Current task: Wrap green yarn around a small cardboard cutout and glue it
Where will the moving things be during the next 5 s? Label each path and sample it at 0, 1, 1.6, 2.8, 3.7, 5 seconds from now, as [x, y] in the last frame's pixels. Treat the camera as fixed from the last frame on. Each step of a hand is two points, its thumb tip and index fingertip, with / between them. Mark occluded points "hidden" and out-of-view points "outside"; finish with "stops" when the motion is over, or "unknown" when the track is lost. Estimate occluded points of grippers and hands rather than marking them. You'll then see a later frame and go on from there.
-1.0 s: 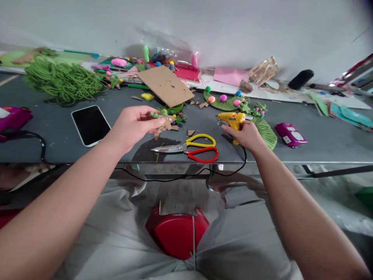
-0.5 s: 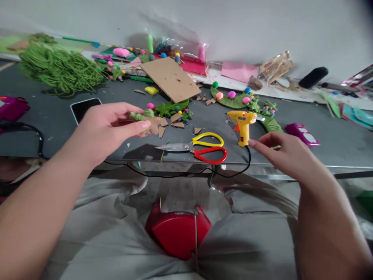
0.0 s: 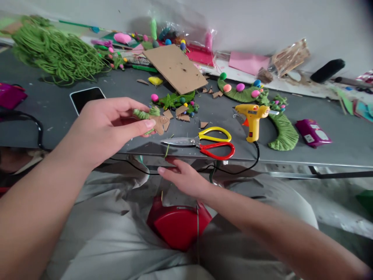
cardboard star partly wrapped in green yarn: [152, 121] [158, 172] [196, 136] [197, 98] [197, 100] [196, 101]
strand of green yarn: [167, 149] [173, 173] [214, 164] [216, 131] [203, 122] [211, 126]
left hand: [157, 126]/[156, 116] [159, 167]/[165, 169] [197, 136]/[196, 132] [197, 99]/[195, 98] stops

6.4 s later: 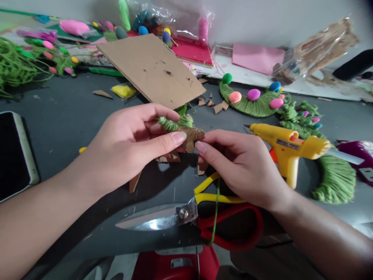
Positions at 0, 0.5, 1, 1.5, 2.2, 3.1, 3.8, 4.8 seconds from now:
cardboard star partly wrapped in green yarn: [187, 133] [173, 124] [184, 142] [194, 155] [186, 134] [183, 139] [192, 156] [183, 136]
strand of green yarn: [219, 187] [217, 197] [220, 191] [222, 183] [218, 189] [217, 200] [223, 187] [216, 205]
left hand: [187, 135]/[183, 123] [178, 127]/[174, 121] [189, 149]/[185, 137] [193, 154]/[195, 150] [184, 135]/[183, 125] [188, 145]/[186, 137] [193, 156]/[189, 151] [185, 138]/[182, 133]
right hand: [198, 146]/[197, 160] [195, 157]/[187, 155] [205, 148]/[198, 152] [208, 140]/[216, 144] [202, 150]/[197, 154] [202, 155]/[191, 158] [208, 145]/[214, 151] [199, 157]/[191, 157]

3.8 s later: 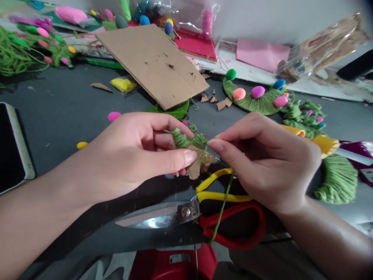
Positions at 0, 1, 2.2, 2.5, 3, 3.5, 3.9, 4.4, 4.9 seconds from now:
cardboard star partly wrapped in green yarn: [196, 152] [187, 132] [195, 155] [196, 149] [186, 133] [188, 142] [193, 154] [193, 156] [192, 134]
strand of green yarn: [229, 185] [220, 203] [229, 189] [223, 190] [221, 200] [224, 195] [229, 192] [222, 188] [222, 191]
left hand: [198, 153]/[193, 148] [190, 134]/[186, 129] [198, 155]/[199, 154] [197, 149]/[198, 146] [187, 139]/[188, 129] [195, 151]/[191, 136] [200, 154]/[195, 138] [199, 158]/[193, 150] [192, 135]/[188, 127]
right hand: [213, 141]/[220, 148] [202, 155]/[195, 154] [216, 142]/[218, 151] [208, 151]/[204, 156] [205, 158]/[195, 163] [210, 153]/[203, 156] [217, 145]/[213, 151] [208, 149]/[214, 156] [204, 155]/[200, 159]

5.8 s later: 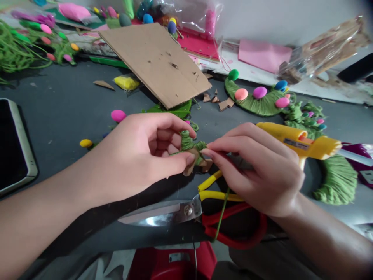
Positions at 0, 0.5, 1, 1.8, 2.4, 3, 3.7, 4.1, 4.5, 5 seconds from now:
cardboard star partly wrapped in green yarn: [194, 153] [197, 151] [200, 146] [189, 141] [195, 151] [201, 151] [191, 132] [189, 134] [189, 141] [192, 151]
strand of green yarn: [227, 194] [232, 193] [226, 191] [222, 202] [230, 195] [227, 190] [223, 199] [223, 202] [224, 201] [226, 198]
left hand: [197, 156]/[194, 138] [197, 158]/[194, 145] [200, 148]/[197, 136] [195, 151]/[193, 138] [198, 159]/[192, 146] [199, 154]/[199, 148] [197, 135]/[188, 130] [194, 139]/[188, 130] [197, 150]/[196, 139] [193, 157]/[194, 146]
right hand: [213, 150]/[209, 154] [221, 146]/[218, 154] [211, 153]/[207, 159] [207, 158]/[201, 161] [218, 145]/[213, 153] [212, 151]/[212, 156] [204, 159]/[199, 162] [206, 161]/[199, 166] [208, 158]/[202, 162] [209, 154]/[207, 160]

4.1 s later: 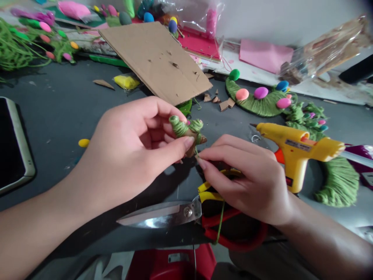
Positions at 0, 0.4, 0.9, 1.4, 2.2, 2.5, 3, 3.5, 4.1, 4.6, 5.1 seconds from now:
cardboard star partly wrapped in green yarn: [189, 134] [190, 142] [192, 151] [195, 153] [192, 136] [188, 136] [190, 147] [193, 152] [196, 150] [196, 137] [188, 136]
strand of green yarn: [223, 205] [224, 203] [227, 200] [231, 194] [224, 202] [223, 204] [224, 201] [228, 197] [231, 193] [226, 200] [227, 205]
left hand: [195, 139]/[188, 130] [197, 151]/[196, 140] [193, 158]/[195, 146] [197, 157]/[198, 151] [193, 145]/[190, 131] [193, 147]/[195, 134] [196, 154]/[196, 142] [200, 156]/[194, 144] [199, 154]/[197, 151] [212, 123]/[196, 121] [188, 146]/[191, 136]
right hand: [206, 161]/[200, 166] [209, 159]/[203, 163] [209, 155]/[207, 161] [215, 147]/[218, 156] [206, 159]/[200, 166] [200, 163]/[200, 165] [205, 160]/[205, 162] [214, 155]/[210, 160] [216, 151]/[217, 157] [208, 155]/[204, 166] [209, 157]/[200, 162]

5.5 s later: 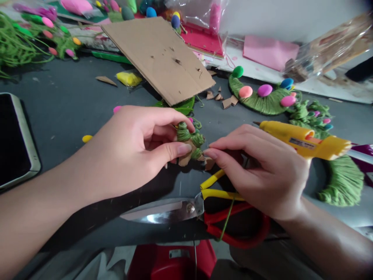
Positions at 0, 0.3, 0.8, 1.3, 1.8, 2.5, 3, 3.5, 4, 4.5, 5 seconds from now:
cardboard star partly wrapped in green yarn: [190, 142] [193, 146] [192, 131] [192, 137] [198, 141] [190, 138] [195, 146] [191, 130] [192, 139] [199, 142] [189, 133]
strand of green yarn: [233, 201] [232, 201] [232, 203] [234, 199] [234, 198] [232, 202] [235, 201] [232, 203] [233, 201] [232, 204] [217, 196]
left hand: [194, 144]/[196, 138] [199, 137]/[200, 133] [214, 120]/[204, 111] [194, 144]/[198, 138] [201, 141]/[201, 143] [196, 148]/[194, 141] [203, 150]/[197, 151] [197, 132]/[192, 130] [199, 145]/[195, 140] [202, 142]/[200, 141] [195, 143]/[192, 133]
right hand: [212, 149]/[211, 155] [215, 146]/[210, 152] [207, 157]/[200, 160] [214, 150]/[212, 153] [213, 148]/[208, 155] [209, 159]/[205, 159] [215, 149]/[211, 154] [207, 159]/[200, 162] [214, 151]/[207, 155] [214, 148]/[211, 157] [209, 157]/[204, 159]

